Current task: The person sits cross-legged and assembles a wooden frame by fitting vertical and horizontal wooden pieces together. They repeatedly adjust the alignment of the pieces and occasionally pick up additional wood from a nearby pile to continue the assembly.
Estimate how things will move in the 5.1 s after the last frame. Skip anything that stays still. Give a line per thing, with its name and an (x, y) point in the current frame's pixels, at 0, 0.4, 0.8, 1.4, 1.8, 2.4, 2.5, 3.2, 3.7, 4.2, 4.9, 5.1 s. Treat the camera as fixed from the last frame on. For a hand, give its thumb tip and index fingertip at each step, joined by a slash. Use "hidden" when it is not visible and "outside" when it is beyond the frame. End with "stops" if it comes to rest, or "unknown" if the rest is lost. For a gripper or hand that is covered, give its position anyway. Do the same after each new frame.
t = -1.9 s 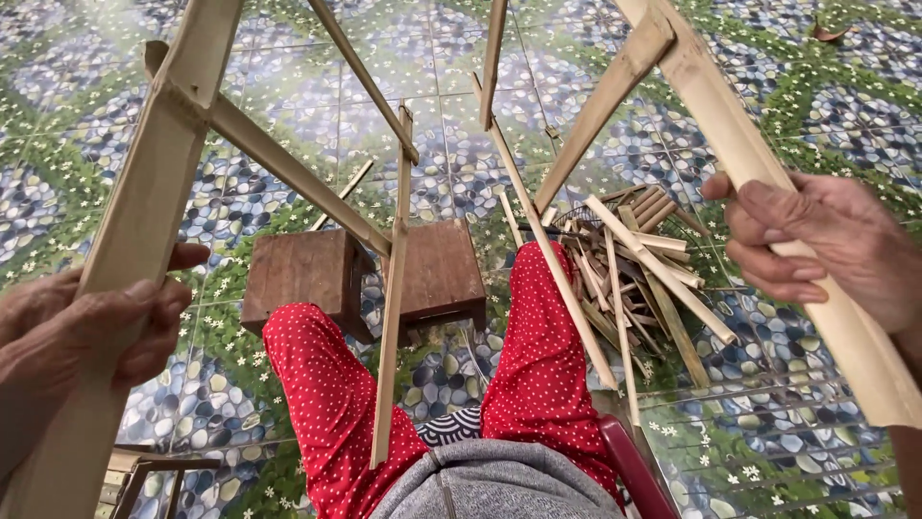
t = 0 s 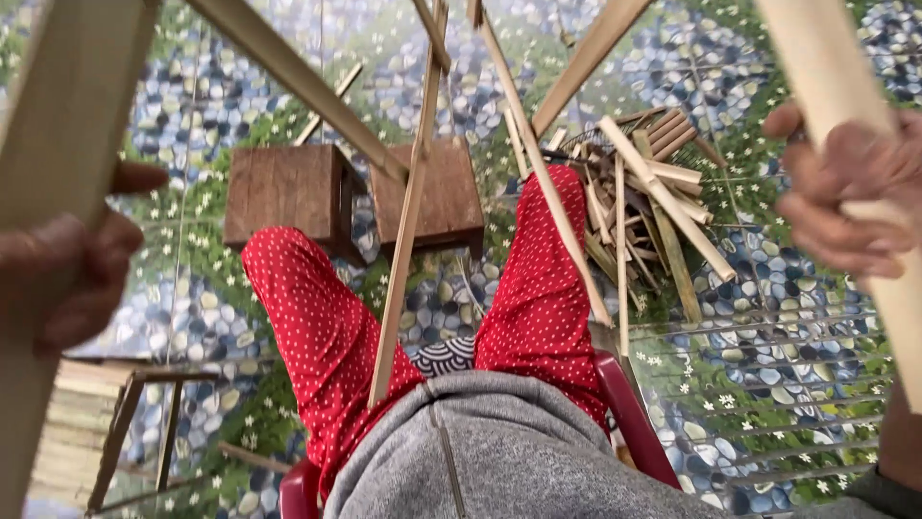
bamboo ladder-like side frame: (295, 79) (219, 139) (150, 191) (271, 151) (292, 162) (331, 175) (334, 177) (348, 185) (349, 176) (345, 163) (320, 170) (319, 171)
bamboo ladder-like side frame: (591, 50) (508, 143) (601, 115) (517, 123) (498, 148) (493, 166) (492, 169) (496, 179) (495, 177) (489, 159) (500, 162) (497, 166)
right hand: (883, 129)/(771, 134) (761, 64)/(740, 61) (563, 56)/(554, 48) (507, 162)/(505, 158) (488, 182)/(485, 177) (489, 201)/(484, 197) (490, 202)/(484, 199) (496, 209)/(492, 207) (489, 208)/(500, 200) (484, 189)/(492, 186) (499, 195)/(493, 190) (497, 195)/(491, 191)

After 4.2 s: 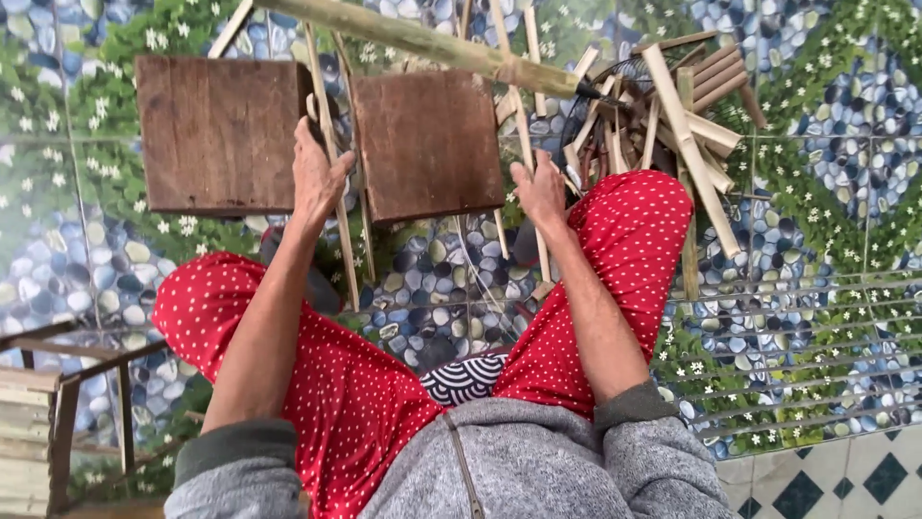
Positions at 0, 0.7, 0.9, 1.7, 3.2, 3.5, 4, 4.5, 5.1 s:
bamboo ladder-like side frame: (323, 108) (288, 122) (288, 125) (291, 131) (295, 100) stops
wide green bamboo slat: (425, 43) (425, 43) (425, 43) (425, 43) (425, 43) (425, 43) (513, 31) (617, 19) (305, 94)
left hand: (350, 157)/(305, 118) (291, 159)/(285, 133) (281, 149)/(293, 144) (311, 149)/(257, 105) (419, 126)/(418, 96) (420, 126)/(417, 98) (419, 131)/(416, 103) (399, 135)/(403, 112) (322, 98)/(326, 79)
right hand: (515, 166)/(523, 158) (532, 172)/(523, 162) (529, 172)/(520, 163) (514, 170)/(522, 157) (527, 112)/(519, 91) (515, 115)/(507, 86) (574, 71)/(579, 64) (667, 114)/(653, 94) (545, 41)/(546, 25)

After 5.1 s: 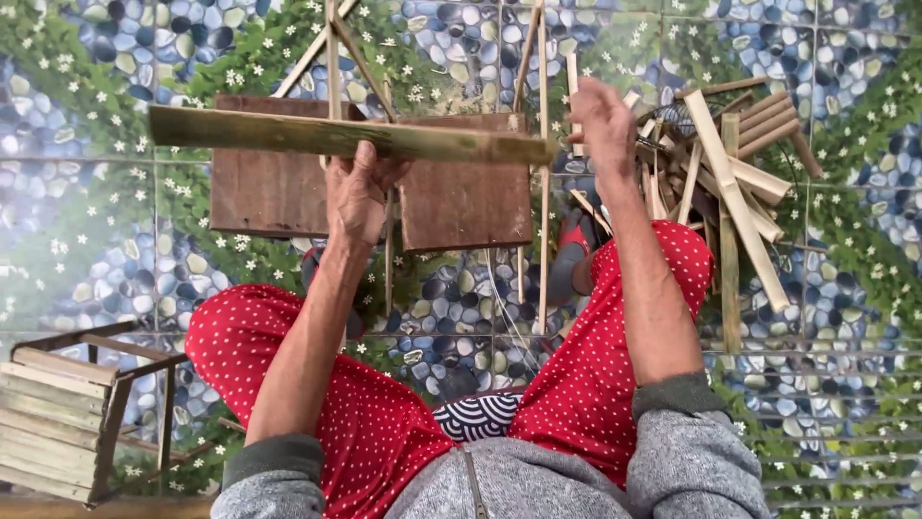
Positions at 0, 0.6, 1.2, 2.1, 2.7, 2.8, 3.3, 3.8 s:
bamboo ladder-like side frame: (334, 98) (334, 98) (334, 98) (334, 98) (334, 98) (334, 98) (339, 166) (339, 170)
bamboo ladder-like side frame: (545, 123) (545, 123) (545, 123) (545, 123) (545, 123) (545, 123) (548, 141) (551, 144)
wide green bamboo slat: (353, 138) (436, 46) (443, 40) hidden hidden hidden hidden hidden
left hand: (367, 144)/(372, 127) (428, 41)/(431, 47) (432, 40)/(433, 51) (401, 130)/(401, 116) (323, 179)/(315, 156) (332, 182)/(319, 158) (352, 196)/(328, 144) (337, 181)/(320, 144)
right hand: (575, 98)/(578, 82) (622, 75)/(628, 68) (604, 77)/(605, 69) (593, 88)/(597, 71) (553, 128)/(557, 106) (549, 134)/(559, 110) (539, 143)/(560, 101) (541, 146)/(557, 104)

